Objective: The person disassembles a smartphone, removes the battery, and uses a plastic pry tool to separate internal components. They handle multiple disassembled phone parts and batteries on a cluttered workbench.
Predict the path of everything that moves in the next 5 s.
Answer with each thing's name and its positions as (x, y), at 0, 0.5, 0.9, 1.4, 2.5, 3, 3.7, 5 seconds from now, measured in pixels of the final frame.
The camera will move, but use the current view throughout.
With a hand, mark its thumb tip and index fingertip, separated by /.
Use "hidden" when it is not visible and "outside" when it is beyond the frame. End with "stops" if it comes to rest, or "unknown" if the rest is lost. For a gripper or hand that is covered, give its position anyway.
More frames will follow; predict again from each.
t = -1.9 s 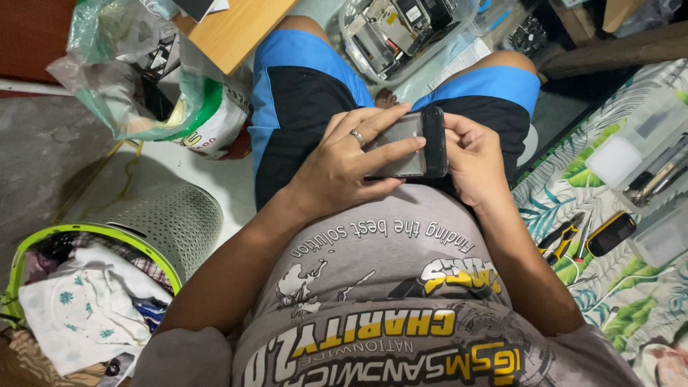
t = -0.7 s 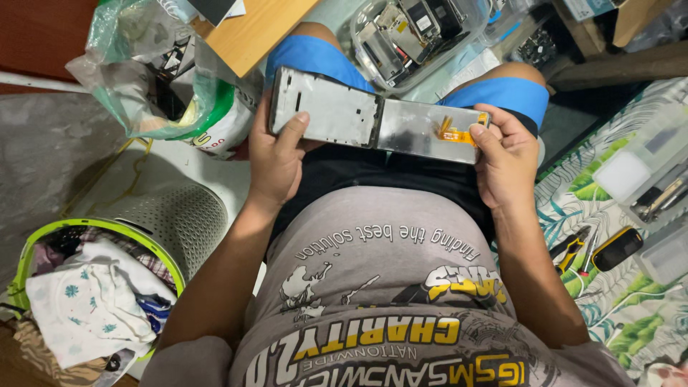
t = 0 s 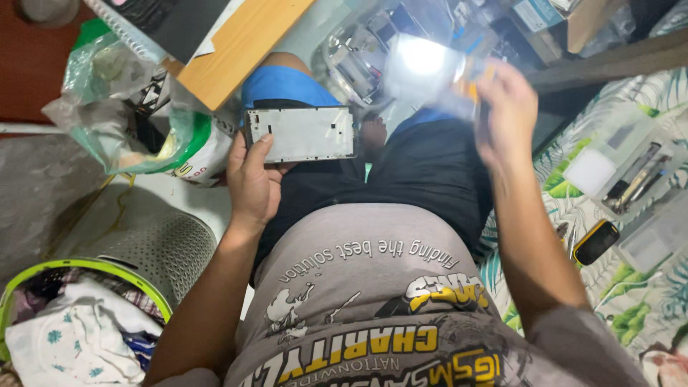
black phone frame with silver plate: (301, 134) (309, 131) (310, 121) (343, 59) (362, 32) (363, 34) (366, 40) (384, 32)
silver display panel with orange flex cable: (432, 75) (389, 59) (358, 61) stops
left hand: (267, 139)/(269, 118) (277, 137)/(261, 100) (282, 130)/(264, 98) (316, 107)/(306, 93) (340, 100)/(337, 77) (343, 99)/(341, 79) (352, 107)/(344, 86) (394, 149)/(408, 133)
right hand: (483, 81)/(481, 63) (415, 62)/(413, 71) (395, 75)/(399, 82) (414, 37)/(394, 45) (381, 69)/(374, 59) (384, 68)/(377, 67) (371, 78)/(373, 57) (411, 54)/(379, 64)

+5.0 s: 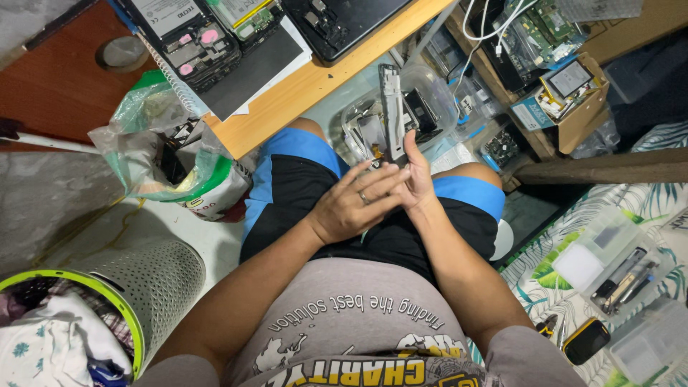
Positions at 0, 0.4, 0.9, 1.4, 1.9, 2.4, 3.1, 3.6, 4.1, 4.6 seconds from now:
black phone frame with silver plate: (392, 114) (397, 116) (351, 156) (162, 148) hidden hidden hidden hidden hidden hidden
opened phone with yellow-edged battery: (243, 12) (243, 12) (243, 12) (243, 12) (243, 12) (243, 12) (243, 12) outside outside (350, 138)
left hand: (390, 207)/(403, 195) (393, 210)/(413, 201) (340, 183)/(327, 163) (138, 177)/(126, 164) (188, 148)/(171, 129) (125, 194)/(117, 235) (213, 200)/(205, 208) (338, 215)/(326, 216) (338, 215)/(325, 217) (351, 165)/(354, 149)
right hand: (414, 132)/(386, 136) (411, 136)/(393, 146) (385, 156)/(370, 160) (381, 146)/(367, 149) (381, 145)/(367, 147) (373, 150)/(365, 148) (378, 127)/(379, 136) (256, 8)/outside outside (379, 160)/(382, 154)

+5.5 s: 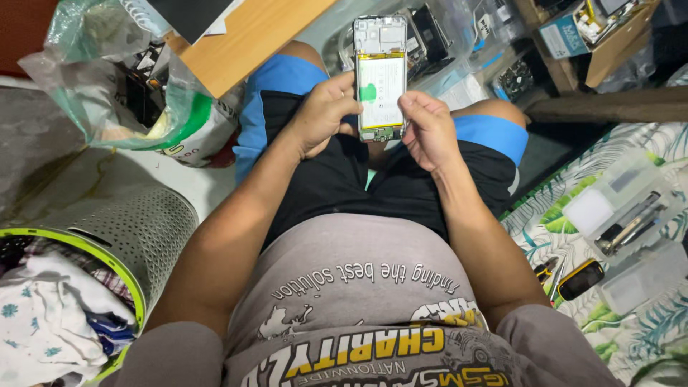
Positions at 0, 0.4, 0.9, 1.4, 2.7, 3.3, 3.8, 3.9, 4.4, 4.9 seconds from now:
opened phone with yellow-edged battery: (381, 78) (383, 79) (381, 78) (381, 78) (431, 75) (378, 82) (377, 84) (378, 84) (373, 86) (370, 91)
left hand: (364, 105)/(379, 82) (363, 104)/(380, 79) (364, 105)/(378, 82) (364, 107)/(378, 81) (372, 111)/(390, 89) (370, 102)/(376, 83) (368, 102)/(376, 83) (368, 102)/(376, 83) (371, 109)/(362, 72) (361, 106)/(354, 82)
right hand: (406, 99)/(397, 103) (411, 96)/(393, 99) (410, 97)/(396, 100) (409, 98)/(392, 99) (474, 73)/(401, 74) (382, 116)/(402, 65) (389, 118)/(401, 67) (388, 119)/(401, 68) (381, 125)/(393, 82) (378, 128)/(389, 90)

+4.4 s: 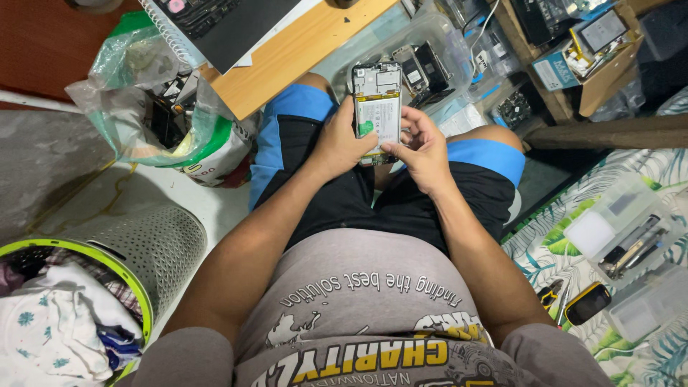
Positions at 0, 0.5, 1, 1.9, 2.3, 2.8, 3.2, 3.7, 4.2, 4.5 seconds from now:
opened phone with yellow-edged battery: (377, 112) (374, 117) (383, 116) (385, 117) (384, 121) (381, 125) (380, 127) (376, 129) (413, 77) (438, 25)
left hand: (375, 133)/(367, 100) (365, 129)/(360, 108) (383, 135)/(382, 101) (379, 137)/(381, 111) (375, 137)/(375, 117) (370, 136)/(371, 117) (369, 134)/(377, 113) (365, 134)/(375, 115) (407, 78)/(412, 50) (427, 20)/outside
right hand: (384, 147)/(395, 109) (382, 150)/(392, 116) (395, 130)/(382, 114) (393, 134)/(394, 116) (388, 142)/(399, 129) (388, 144)/(397, 133) (385, 143)/(396, 138) (398, 123)/(393, 132) (443, 102)/(430, 95) (439, 92)/(445, 51)

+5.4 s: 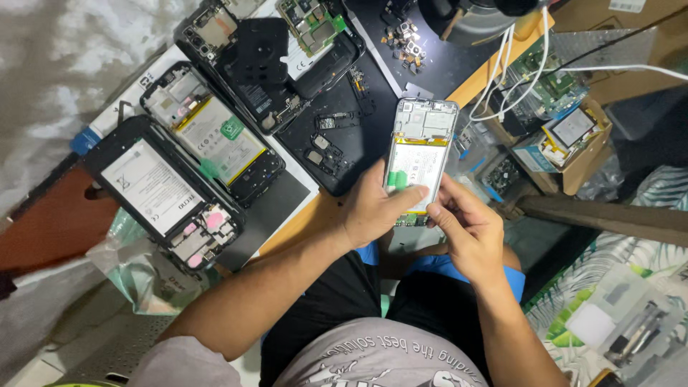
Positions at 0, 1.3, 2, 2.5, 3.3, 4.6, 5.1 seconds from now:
opened phone with yellow-edged battery: (418, 161) (423, 166) (398, 162) (395, 167) (392, 172) (322, 153) (350, 168)
thin metal pry tool: hidden hidden hidden hidden hidden (566, 380) outside
left hand: (420, 188)/(427, 161) (434, 183)/(442, 152) (392, 159)/(410, 143) (388, 166)/(408, 146) (379, 176)/(403, 153) (316, 133)/(337, 130) (341, 146)/(365, 141)
right hand: (430, 210)/(437, 173) (643, 280)/(646, 275) (605, 383)/(609, 377) (566, 360)/(570, 358) (618, 348)/(615, 330) outside (577, 385)/outside

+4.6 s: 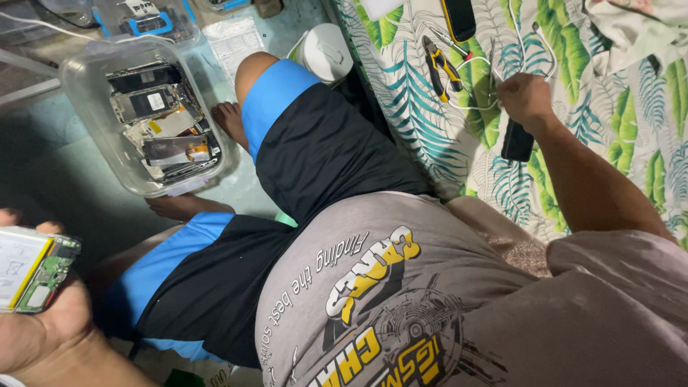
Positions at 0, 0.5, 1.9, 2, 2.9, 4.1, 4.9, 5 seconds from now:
opened phone with yellow-edged battery: (27, 271) (42, 255) (39, 150) (30, 157) outside outside outside outside
thin metal pry tool: (492, 69) (503, 46) (514, 54) (402, 52) outside outside outside outside
left hand: outside outside/(3, 229) (5, 166)/(46, 110) outside/(35, 113) outside outside outside outside
right hand: (498, 92)/(499, 96) (487, 68)/(491, 69) (482, 63)/(483, 66) (385, 56)/(381, 53) outside outside outside outside

